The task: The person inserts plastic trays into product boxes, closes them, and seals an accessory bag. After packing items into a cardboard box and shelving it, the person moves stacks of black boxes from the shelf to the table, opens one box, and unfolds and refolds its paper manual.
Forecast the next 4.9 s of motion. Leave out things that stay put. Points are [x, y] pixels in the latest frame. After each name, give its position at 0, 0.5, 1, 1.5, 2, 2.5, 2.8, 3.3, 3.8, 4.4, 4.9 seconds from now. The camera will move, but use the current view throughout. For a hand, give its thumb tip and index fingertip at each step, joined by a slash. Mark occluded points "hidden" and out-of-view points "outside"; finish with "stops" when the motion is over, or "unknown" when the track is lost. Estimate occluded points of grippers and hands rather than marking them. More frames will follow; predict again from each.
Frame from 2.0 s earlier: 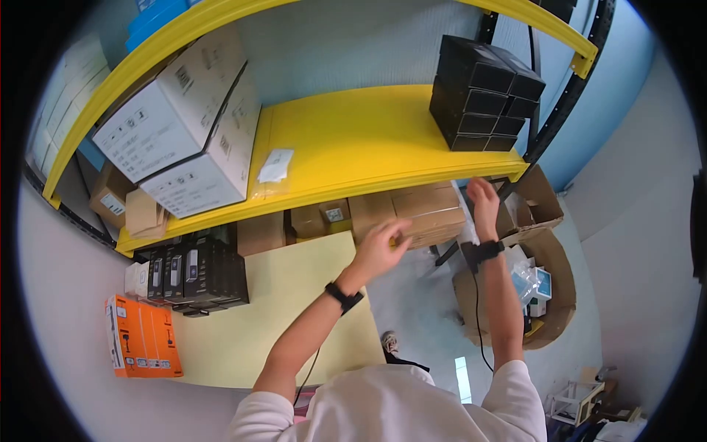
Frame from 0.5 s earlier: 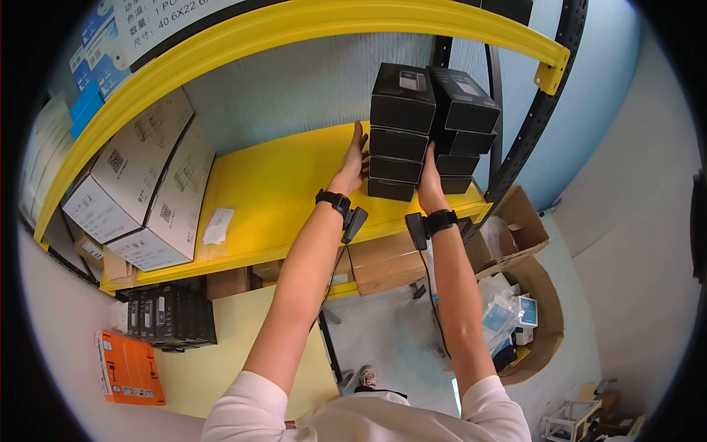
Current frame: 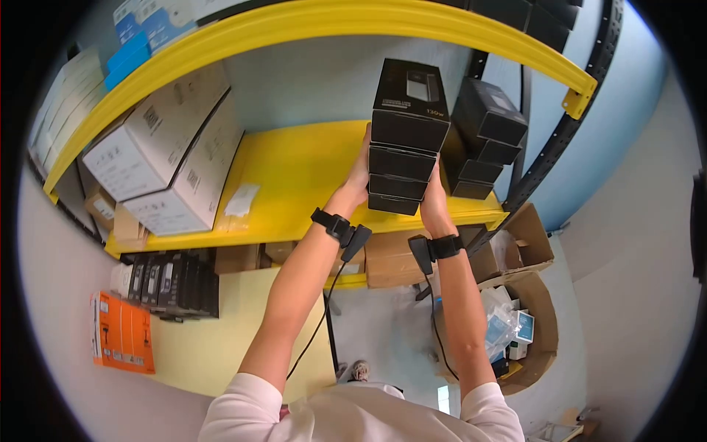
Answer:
stack of black boxes: [404, 138] [281, 253] [235, 317] [229, 298] [236, 286] [212, 282] [217, 281] [208, 284] stops
left hand: [368, 127]/[390, 135] [242, 287]/[255, 270] [219, 329]/[229, 317] [216, 307]/[228, 300] [214, 305]/[228, 298] [213, 343]/[216, 338] [222, 354]/[222, 347] [291, 341]/[293, 325] [443, 125]/[431, 137] [466, 108]/[459, 127] [469, 101]/[470, 107]
right hand: [438, 157]/[421, 154] [328, 302]/[322, 292] [266, 341]/[263, 333] [258, 316]/[256, 311] [276, 303]/[271, 299] [236, 296]/[232, 295] [241, 293]/[245, 293] [411, 261]/[403, 259] [525, 155]/[509, 160] [517, 144]/[501, 143] [519, 136]/[504, 125]

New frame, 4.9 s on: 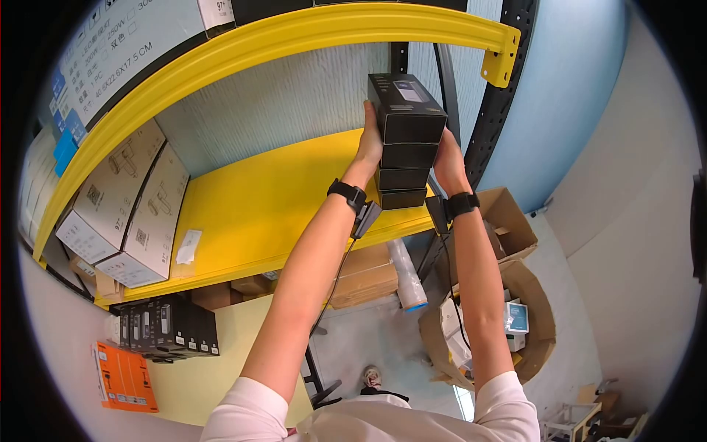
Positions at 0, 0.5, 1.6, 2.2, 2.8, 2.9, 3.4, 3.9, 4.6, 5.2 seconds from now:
stack of black boxes: [407, 141] [409, 143] [313, 238] [254, 371] [246, 347] [244, 342] [227, 317] [210, 318] [216, 322] [216, 322]
black 130W product box: [407, 107] [412, 108] [290, 225] [237, 379] [232, 350] [230, 343] [211, 318] [194, 318] stops
left hand: [368, 102]/[383, 107] [367, 105]/[373, 110] [235, 251]/[264, 231] [220, 380]/[229, 365] [227, 356]/[234, 348] [222, 349]/[230, 340] [211, 358]/[218, 349] [199, 421]/[201, 414] [200, 418]/[200, 422] [195, 409]/[192, 411]
right hand: [442, 126]/[423, 117] [445, 125]/[428, 117] [336, 266]/[325, 252] [269, 385]/[262, 379] [255, 356]/[255, 344] [253, 349]/[253, 340] [237, 325]/[236, 323] [221, 322]/[220, 317] [279, 441]/outside outside

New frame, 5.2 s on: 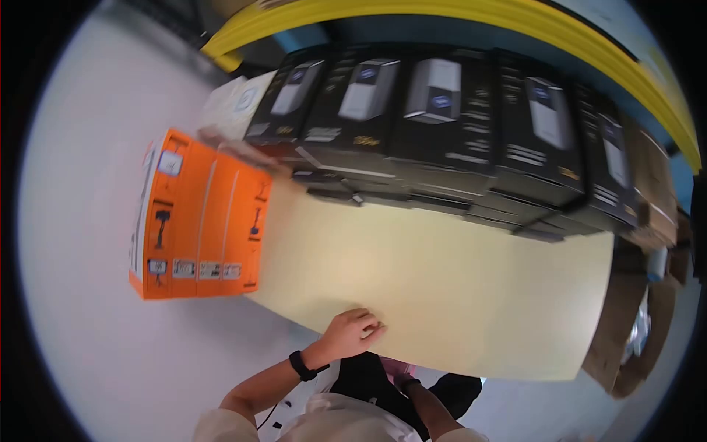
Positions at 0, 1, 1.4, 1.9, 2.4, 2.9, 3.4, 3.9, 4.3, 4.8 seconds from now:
left hand: [382, 325]/[370, 326] [384, 336]/[366, 334] [384, 345]/[368, 338] [382, 343]/[369, 340] [380, 343]/[367, 340] [379, 345]/[370, 338] [282, 372]/[269, 355] [128, 286]/[105, 274] [270, 412]/[244, 411] [356, 396]/[360, 387]
right hand: [385, 374]/[386, 369] [409, 367]/[407, 361] [428, 351]/[427, 348] [428, 371]/[431, 372] [402, 364]/[402, 358] [406, 402]/[410, 394] [386, 419]/[388, 408] [364, 410]/[364, 398] [481, 383]/[492, 374] [594, 239]/[623, 194]

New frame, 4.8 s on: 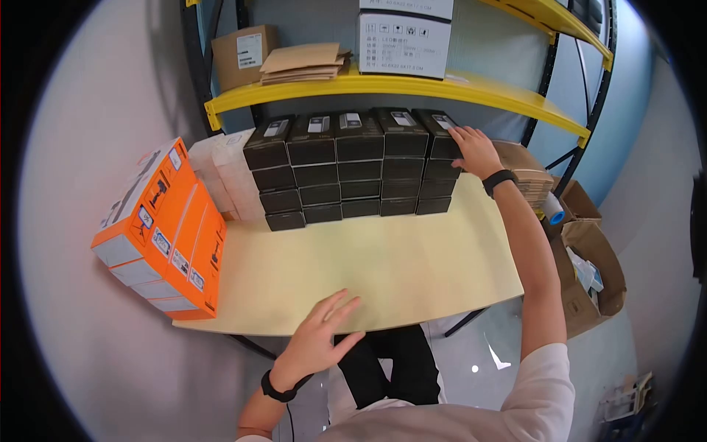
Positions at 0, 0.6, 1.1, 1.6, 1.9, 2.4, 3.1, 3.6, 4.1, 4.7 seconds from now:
black 130W product box: [442, 133] [468, 139] [409, 301] [385, 293] [384, 291] [379, 293] [392, 287] [428, 271] [431, 278] [434, 299]
left hand: [360, 338]/[361, 305] [357, 316]/[346, 281] [373, 274]/[380, 271] [341, 280]/[357, 279] [334, 283]/[353, 280] [331, 287]/[353, 276] [384, 305]/[386, 265] [403, 298]/[394, 247] [406, 294]/[405, 258] [401, 304]/[398, 263]
right hand: [457, 164]/[451, 126] [504, 182]/[504, 149] [468, 313]/[451, 314] [442, 304]/[448, 269] [439, 305]/[448, 267] [434, 309]/[439, 265] [445, 303]/[447, 253] [432, 299]/[444, 274] [430, 306]/[432, 295] [476, 280]/[469, 267]

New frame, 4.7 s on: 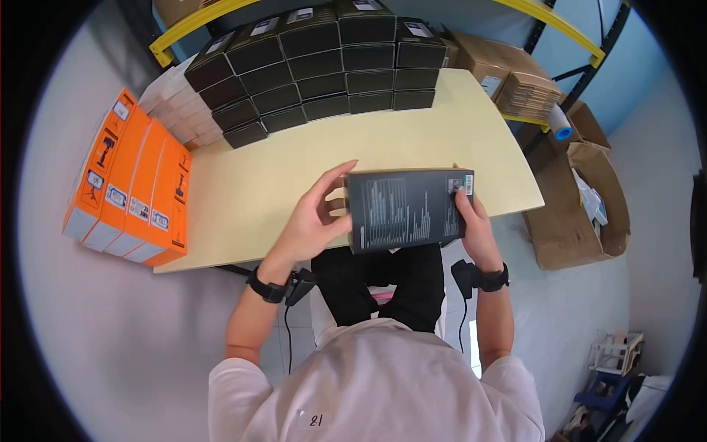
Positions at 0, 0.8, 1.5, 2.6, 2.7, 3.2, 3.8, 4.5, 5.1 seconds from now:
black 130W product box: [410, 209] [418, 209] [446, 196] [406, 179] [402, 177] [386, 185] [419, 159] [398, 163] [411, 195]
left hand: [357, 217]/[354, 165] [363, 221]/[368, 175] [428, 217]/[416, 142] [396, 219]/[396, 139] [399, 214]/[402, 147] [388, 221]/[402, 162] [343, 215]/[343, 119] [398, 235]/[365, 130] [405, 220]/[367, 154]
right hand: [461, 188]/[455, 172] [478, 181]/[463, 165] [488, 181]/[456, 173] [433, 227]/[461, 142] [432, 223]/[457, 138] [430, 224]/[452, 149] [470, 221]/[474, 176] [465, 233]/[462, 196] [444, 249]/[475, 215]

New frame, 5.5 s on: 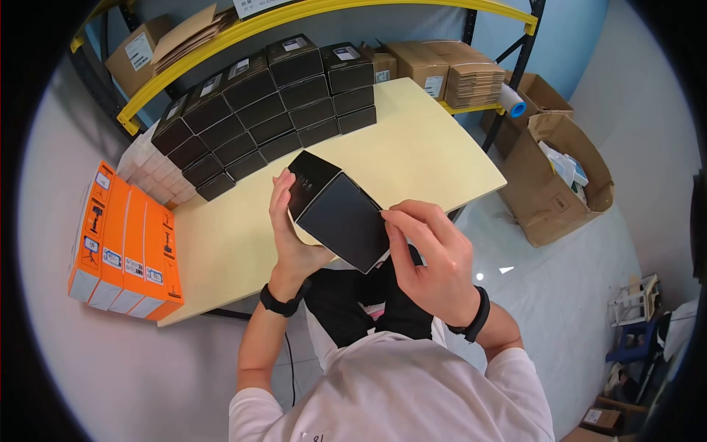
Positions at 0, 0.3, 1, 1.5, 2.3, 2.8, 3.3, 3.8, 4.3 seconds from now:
black 130W product box: [337, 210] [335, 201] [324, 205] [321, 204] [324, 228] [321, 238] [306, 221] [308, 223] [316, 219]
left hand: [354, 231]/[287, 188] [352, 229]/[291, 189] [337, 229]/[287, 195] [332, 228]/[293, 196] [289, 249]/[295, 193] [268, 204]/[288, 201] [244, 209]/[260, 191] [244, 220]/[245, 194] [250, 203]/[251, 180]
right hand: [393, 230]/[389, 215] [366, 247]/[393, 202] [337, 246]/[360, 203] [347, 245]/[370, 203] [381, 256]/[367, 217] [384, 252]/[362, 247] [370, 235]/[381, 215] [377, 229]/[366, 173] [388, 218]/[366, 178]

